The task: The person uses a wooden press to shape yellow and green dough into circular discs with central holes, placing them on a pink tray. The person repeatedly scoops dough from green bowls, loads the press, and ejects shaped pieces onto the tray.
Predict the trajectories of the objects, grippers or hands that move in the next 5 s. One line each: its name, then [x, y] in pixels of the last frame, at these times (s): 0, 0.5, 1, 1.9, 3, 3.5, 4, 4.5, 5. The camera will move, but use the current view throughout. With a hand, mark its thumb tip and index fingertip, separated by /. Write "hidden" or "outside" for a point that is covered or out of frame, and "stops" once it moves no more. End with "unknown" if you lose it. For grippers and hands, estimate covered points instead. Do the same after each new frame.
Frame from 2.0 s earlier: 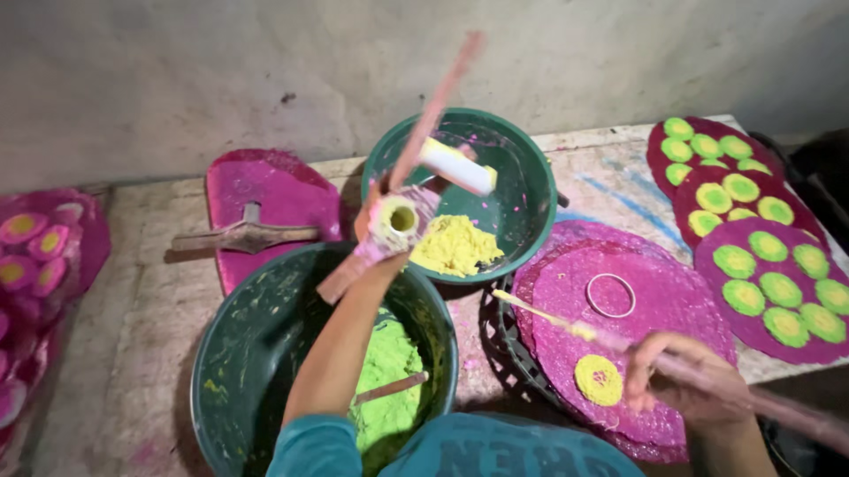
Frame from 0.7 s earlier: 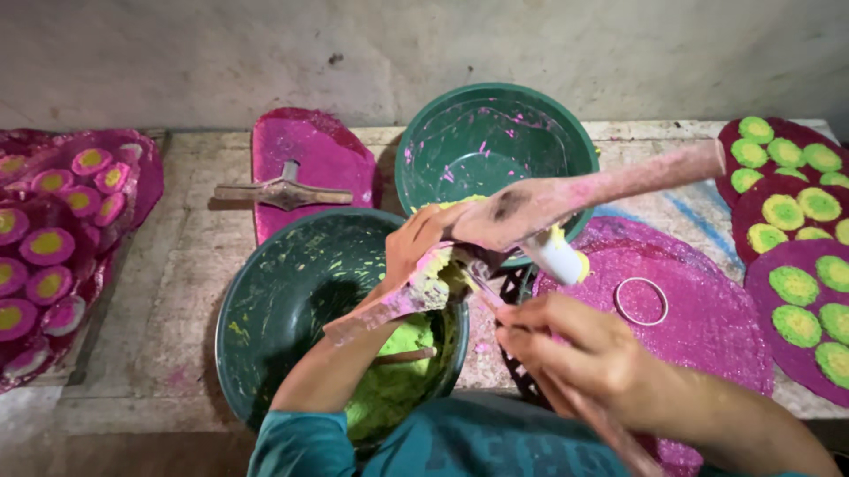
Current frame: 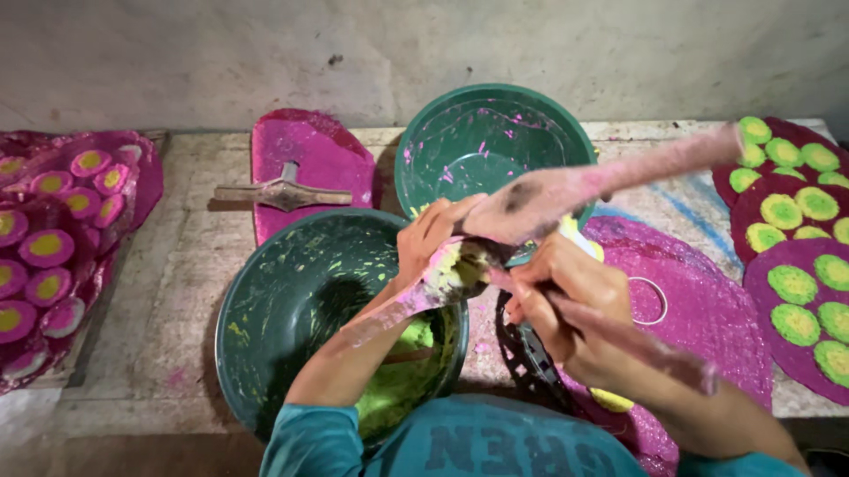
wooden dough press with white plunger: [491, 238] [468, 236] [489, 243] [490, 231] [493, 244] [463, 214] [479, 194] [468, 201] [433, 189]
wooden spatula with yellow dough: [590, 322] [573, 355] [569, 360] [543, 362] [564, 358] [565, 340] [677, 297] [696, 298] [515, 269]
left hand: [488, 253]/[475, 205] [476, 237]/[457, 194] [482, 245]/[471, 201] [477, 240]/[468, 193] [480, 248]/[469, 212] [451, 221]/[433, 186] [459, 272]/[511, 240] [455, 267]/[497, 246] [444, 252]/[479, 205]
right hand: [521, 290]/[524, 294] [547, 344]/[554, 334] [514, 334]/[524, 325] [506, 335]/[515, 334] [518, 332]/[527, 333] [568, 359]/[578, 352] [728, 301]/[721, 313] [721, 292]/[721, 310] [543, 229]/[536, 206]

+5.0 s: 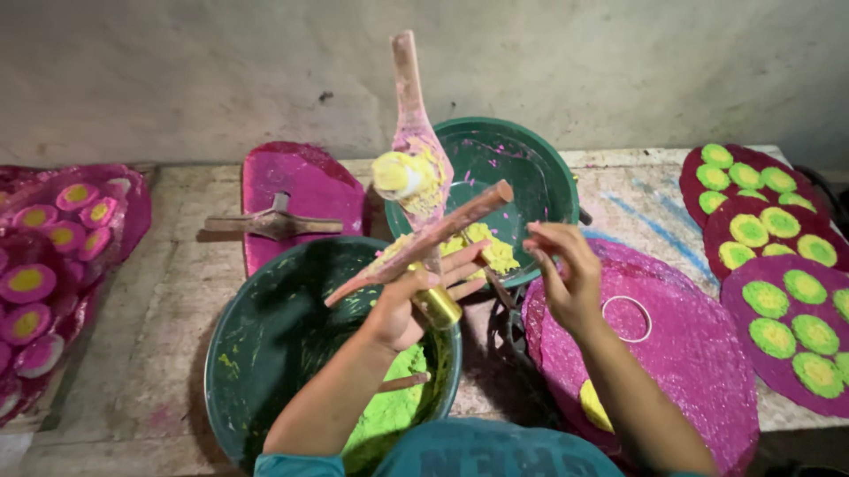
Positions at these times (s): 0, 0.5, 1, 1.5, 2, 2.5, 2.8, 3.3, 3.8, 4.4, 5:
wooden dough press with white plunger: [422, 219] [429, 255] [467, 309] [450, 289] [390, 189] [403, 186] [401, 186] [401, 184] [376, 164] [508, 261] [623, 304]
wooden spatula with yellow dough: [500, 289] [500, 289] [500, 289] [493, 268] [487, 250] [498, 236] [509, 225] [470, 231] [493, 231] [657, 296] outside
left hand: [435, 279]/[466, 232] [458, 291]/[443, 254] [446, 309]/[445, 276] [451, 285]/[428, 249] [412, 217]/[405, 209] [422, 210]/[412, 196] [422, 209]/[412, 196] [423, 210]/[414, 198] [400, 190]/[391, 183] [518, 290]/[520, 256] [642, 322]/[643, 304]
right hand: [529, 252]/[520, 231] [564, 284]/[549, 276] [503, 345]/[496, 341] [499, 323]/[493, 291] [499, 283]/[498, 265] [515, 260]/[511, 243] [540, 251]/[540, 249] [490, 256]/[470, 243] [516, 247]/[495, 234] [600, 295]/[583, 278] [715, 350]/[702, 332]

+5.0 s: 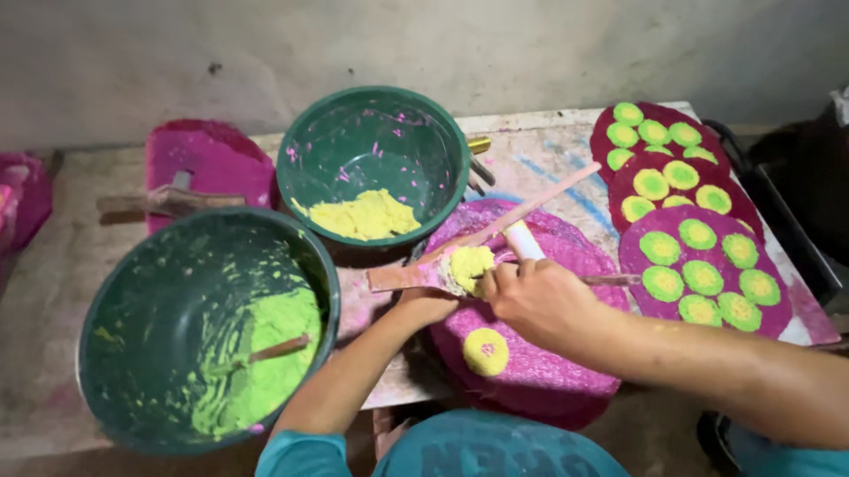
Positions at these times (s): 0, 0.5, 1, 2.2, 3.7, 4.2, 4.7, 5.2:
wooden dough press with white plunger: [467, 257] [475, 273] [462, 271] [436, 258] [376, 189] [382, 221] [437, 356] [532, 329]
wooden spatula with yellow dough: [557, 278] [593, 303] [569, 304] [513, 297] [472, 240] [429, 243] [391, 246] [391, 246]
left hand: [482, 272]/[487, 256] [497, 275]/[494, 253] [474, 293]/[469, 257] [449, 261]/[445, 231] [377, 207]/[372, 170] [375, 292]/[390, 266] [448, 377]/[451, 347] [504, 347]/[516, 318]
right hand: [520, 286]/[512, 271] [545, 301]/[536, 290] [528, 306]/[508, 286] [475, 287]/[476, 276] [489, 250]/[472, 228] [424, 188]/[379, 149] [469, 391]/[450, 385] [575, 395]/[551, 334]

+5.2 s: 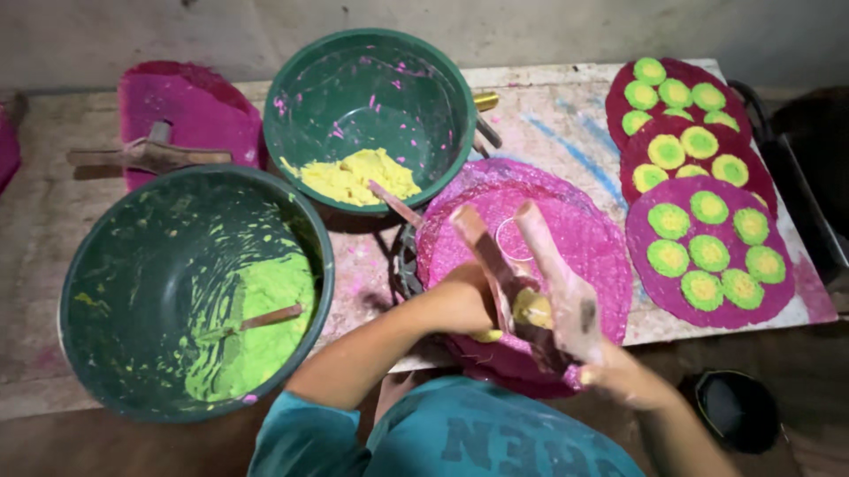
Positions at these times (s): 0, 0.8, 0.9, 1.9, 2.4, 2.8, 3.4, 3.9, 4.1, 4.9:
wooden dough press with white plunger: [537, 302] [640, 298] [646, 295] [687, 303] [691, 296] [694, 291] [666, 284] [538, 268] [511, 258] [499, 251]
thin white ring mold: [519, 240] [506, 240] [502, 239] [519, 231] [519, 234] [496, 231] [493, 281] [485, 282] stops
round pink tray on black basket: [524, 272] [511, 272] [511, 271] [531, 257] [534, 261] [512, 255] stops
left hand: [507, 318]/[521, 289] [429, 328]/[402, 314] [427, 320]/[395, 309] [452, 309]/[445, 272] [461, 280]/[419, 253] [473, 276]/[475, 242] [487, 311]/[492, 289] [445, 198]/[474, 193] [423, 197]/[437, 201] [418, 190]/[431, 199]
right hand: [578, 373]/[556, 307] [638, 373]/[620, 330] [646, 374]/[626, 332] [659, 374]/[640, 334] [656, 366]/[643, 330] [656, 356]/[648, 321] [640, 347]/[623, 316] [586, 287]/[569, 331] [554, 276]/[560, 323] [530, 277]/[537, 302]

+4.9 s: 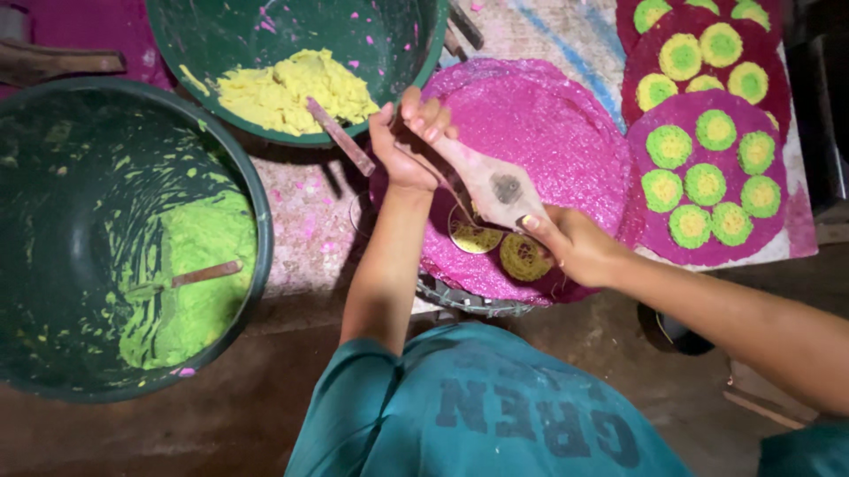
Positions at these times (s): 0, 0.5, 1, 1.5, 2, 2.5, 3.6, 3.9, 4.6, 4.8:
wooden dough press with white plunger: [491, 186] [514, 171] [559, 153] [644, 189] [685, 210] [691, 225] [614, 210] [500, 193] [480, 177] [464, 173]
wooden spatula with yellow dough: [341, 136] [341, 136] [341, 136] [341, 136] [255, 160] [256, 146] stops
thin white ring mold: [475, 227] [475, 227] [477, 222] [477, 175] [477, 169] [477, 169] [463, 209] [454, 214] stops
left hand: [386, 108]/[404, 120] [417, 101]/[441, 104] [449, 202]/[441, 159] [477, 212]/[452, 126] [309, 136]/[284, 111] [403, 205]/[396, 185] [461, 222]/[467, 196] [403, 114]/[428, 122] [389, 123]/[401, 140] [375, 111]/[387, 129]
right hand: [528, 217]/[532, 241] [559, 205]/[562, 229] [591, 203]/[571, 218] [659, 254]/[600, 246] [695, 280]/[639, 240] [692, 294]/[636, 260] [635, 269]/[590, 268] [545, 205]/[546, 257] [516, 188]/[529, 202] [502, 186]/[505, 190]

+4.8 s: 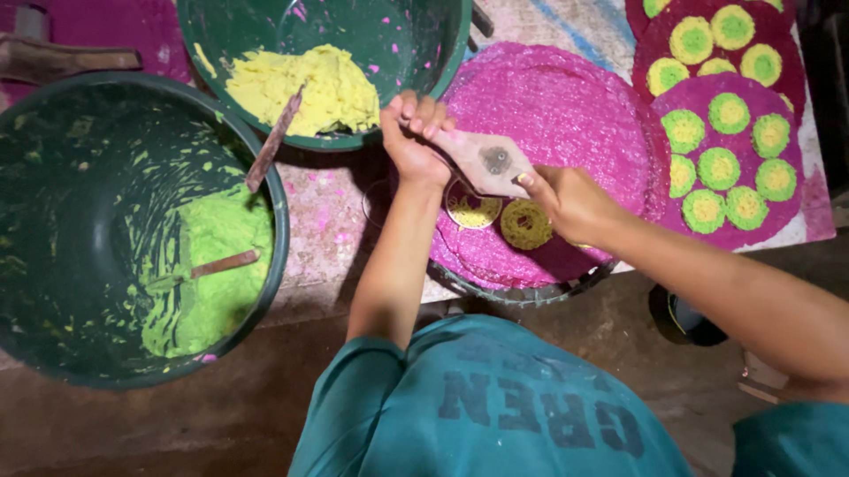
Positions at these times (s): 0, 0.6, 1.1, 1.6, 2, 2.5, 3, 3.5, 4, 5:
wooden dough press with white plunger: [484, 162] [497, 150] [517, 130] [664, 162] [581, 260] [621, 450] [384, 294] [119, 99] outside outside
wooden spatula with yellow dough: [275, 139] [275, 139] [275, 139] [275, 139] [275, 139] [275, 139] [275, 139] [293, 119] [307, 104] [322, 174]
thin white ring mold: [472, 201] [472, 201] [474, 196] [478, 180] [503, 123] stops
left hand: [396, 99]/[408, 117] [407, 93]/[424, 107] [440, 161]/[434, 149] [489, 216]/[473, 128] [596, 275]/[637, 216] [590, 430]/[575, 413] [336, 329]/[360, 322] [172, 160]/[182, 150] [162, 26]/[174, 24] outside
right hand: [523, 175]/[525, 180] [539, 163]/[544, 170] [561, 158]/[553, 174] [681, 222]/[631, 237] [662, 330]/[701, 289] outside/[695, 446] [544, 231]/[575, 217] [277, 132]/[301, 93] [331, 124]/[336, 118] [365, 186]/[349, 166]

